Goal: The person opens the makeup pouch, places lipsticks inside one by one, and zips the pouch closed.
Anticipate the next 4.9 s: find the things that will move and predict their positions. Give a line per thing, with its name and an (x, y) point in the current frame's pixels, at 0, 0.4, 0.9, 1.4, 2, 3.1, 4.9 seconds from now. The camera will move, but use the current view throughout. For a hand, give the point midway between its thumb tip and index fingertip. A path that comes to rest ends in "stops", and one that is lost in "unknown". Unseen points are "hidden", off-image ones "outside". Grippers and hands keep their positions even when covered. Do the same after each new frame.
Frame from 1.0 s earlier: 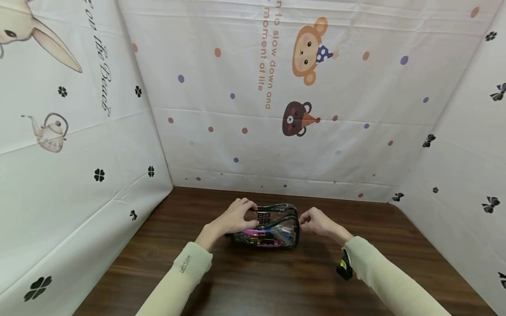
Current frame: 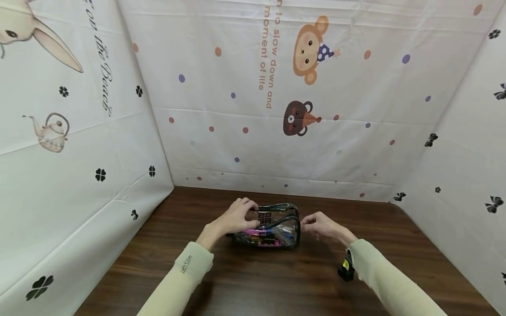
left hand: (260, 219) (260, 219) (262, 217) (263, 216) (262, 217) (265, 218) (304, 222)
right hand: (304, 231) (303, 232) (308, 228) (304, 223) (302, 216) (300, 215) (297, 237)

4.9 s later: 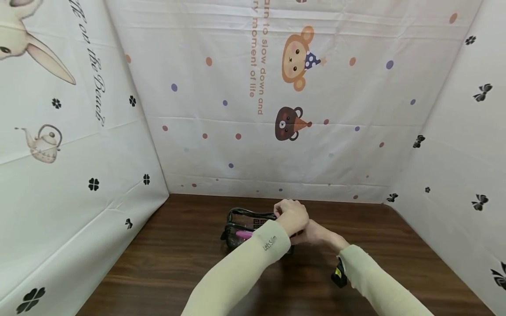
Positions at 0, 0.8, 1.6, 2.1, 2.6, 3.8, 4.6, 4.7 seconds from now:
left hand: (297, 225) (287, 216) (286, 216) (286, 217) (279, 217) (265, 218) (256, 214) (256, 214)
right hand: (291, 240) (294, 237) (292, 222) (292, 222) (292, 224) (296, 223) stops

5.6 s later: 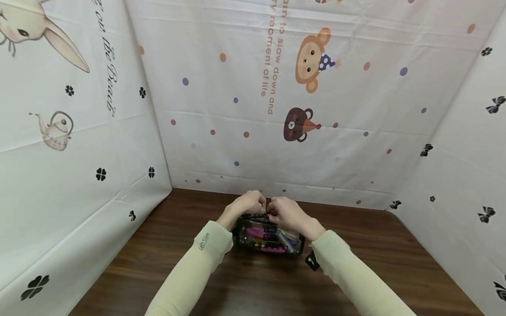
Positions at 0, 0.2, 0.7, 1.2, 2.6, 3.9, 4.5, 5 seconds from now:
left hand: (264, 215) (263, 214) (258, 212) (252, 212) (240, 215) stops
right hand: (270, 219) (272, 220) (271, 218) (272, 217) (260, 214) (260, 215) (251, 215) (252, 217)

